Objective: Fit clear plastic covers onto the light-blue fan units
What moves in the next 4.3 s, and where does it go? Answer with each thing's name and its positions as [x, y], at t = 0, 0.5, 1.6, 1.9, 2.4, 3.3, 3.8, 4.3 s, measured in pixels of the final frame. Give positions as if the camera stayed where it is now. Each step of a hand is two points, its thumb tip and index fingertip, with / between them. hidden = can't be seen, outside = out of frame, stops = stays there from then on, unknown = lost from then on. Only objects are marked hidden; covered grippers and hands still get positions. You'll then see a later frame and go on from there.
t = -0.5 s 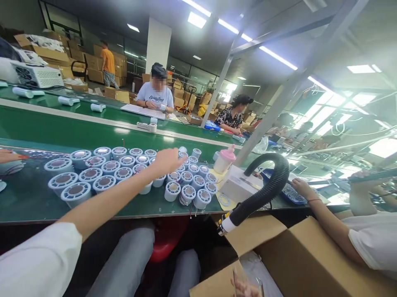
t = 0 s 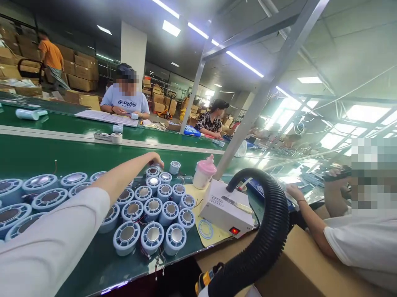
light-blue fan unit: [154, 164] [123, 221] outside outside outside outside outside outside
left hand: [170, 161]/[169, 161] [121, 231]/[124, 239] outside outside unknown

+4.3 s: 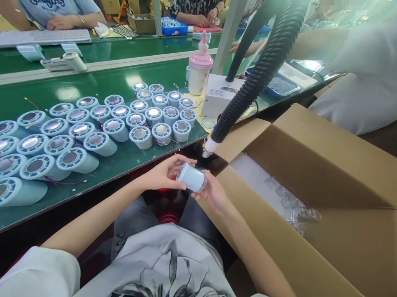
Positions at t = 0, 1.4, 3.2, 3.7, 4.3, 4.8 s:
light-blue fan unit: [191, 177] [199, 164] hidden [131, 80] stops
clear plastic cover: [197, 181] [203, 168] hidden [132, 82] stops
light-blue fan unit: [141, 137] [141, 137] [141, 137] [141, 137] [126, 163] [153, 208]
clear plastic cover: hidden hidden [310, 206] [283, 198] [236, 184] [175, 188]
left hand: [186, 189]/[192, 164] [194, 171]/[203, 152] unknown
right hand: [203, 168]/[197, 176] [205, 163]/[192, 168] [301, 208]/[305, 206] unknown

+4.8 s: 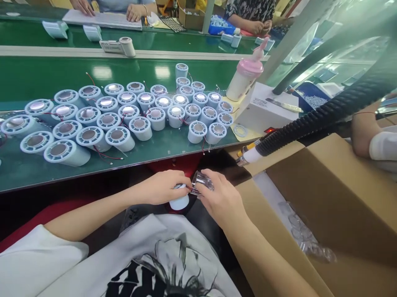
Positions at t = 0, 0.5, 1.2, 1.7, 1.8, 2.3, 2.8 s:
light-blue fan unit: [179, 197] [186, 191] [191, 193] [192, 202] [193, 203] [194, 205] [195, 209]
clear plastic cover: [202, 184] [201, 196] [199, 196] [199, 203] [200, 205] [201, 208] [204, 210]
left hand: [187, 189]/[191, 192] [192, 207]/[197, 180] [191, 207]/[197, 179] [185, 224]/[201, 184] [184, 226]/[201, 185] [183, 225]/[202, 187] [183, 225]/[204, 192]
right hand: [202, 190]/[196, 186] [201, 197]/[201, 205] [200, 213]/[201, 192] [205, 216]/[206, 194] [207, 214]/[206, 194] [209, 204]/[206, 194] [213, 191]/[208, 203]

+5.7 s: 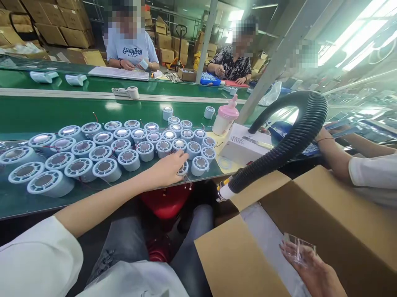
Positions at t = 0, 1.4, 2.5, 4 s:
light-blue fan unit: [182, 168] [173, 237] [174, 248] [207, 212]
clear plastic cover: [298, 250] [183, 239] [184, 251] [211, 218]
left hand: [185, 177]/[187, 163] [171, 253]/[185, 216] [164, 271]/[188, 226] [198, 216]/[208, 196]
right hand: [303, 251]/[283, 247] [183, 260]/[183, 233] [190, 246]/[191, 234] [218, 205]/[202, 210]

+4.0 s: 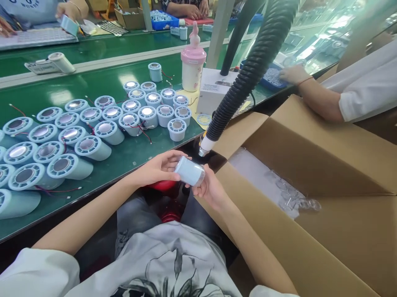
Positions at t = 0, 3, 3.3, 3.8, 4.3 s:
light-blue fan unit: [189, 172] [166, 67] stops
clear plastic cover: [195, 176] [165, 69] stops
light-blue fan unit: [177, 130] [169, 138] [158, 189] [167, 192] [171, 194]
clear plastic cover: hidden [287, 172] [191, 184] [185, 192] [182, 193]
left hand: [181, 179]/[188, 157] [171, 144]/[164, 132] [158, 169]/[167, 183] [172, 211]/[174, 180] [167, 201]/[173, 178]
right hand: [202, 163]/[188, 172] [304, 160]/[276, 171] [190, 195]/[179, 176] [179, 188]/[183, 199] [180, 208]/[173, 189]

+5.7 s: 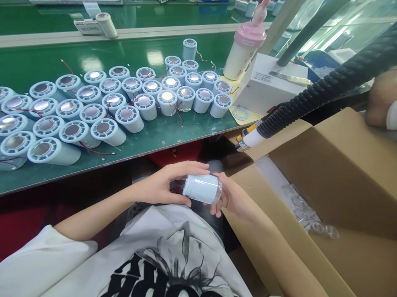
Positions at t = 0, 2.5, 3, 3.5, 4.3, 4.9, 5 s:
light-blue fan unit: [201, 188] [220, 40] stops
clear plastic cover: [210, 190] [219, 43] stops
light-blue fan unit: [167, 101] [167, 101] [162, 105] [146, 119] [191, 178] [197, 182] [198, 185]
clear plastic cover: hidden hidden hidden [258, 187] [206, 182] [206, 185] [207, 187]
left hand: [190, 206]/[209, 173] [180, 46]/[174, 47] [153, 110]/[173, 103] [149, 110]/[156, 115] [194, 196]/[200, 167] [194, 200]/[205, 167] [193, 204]/[207, 167]

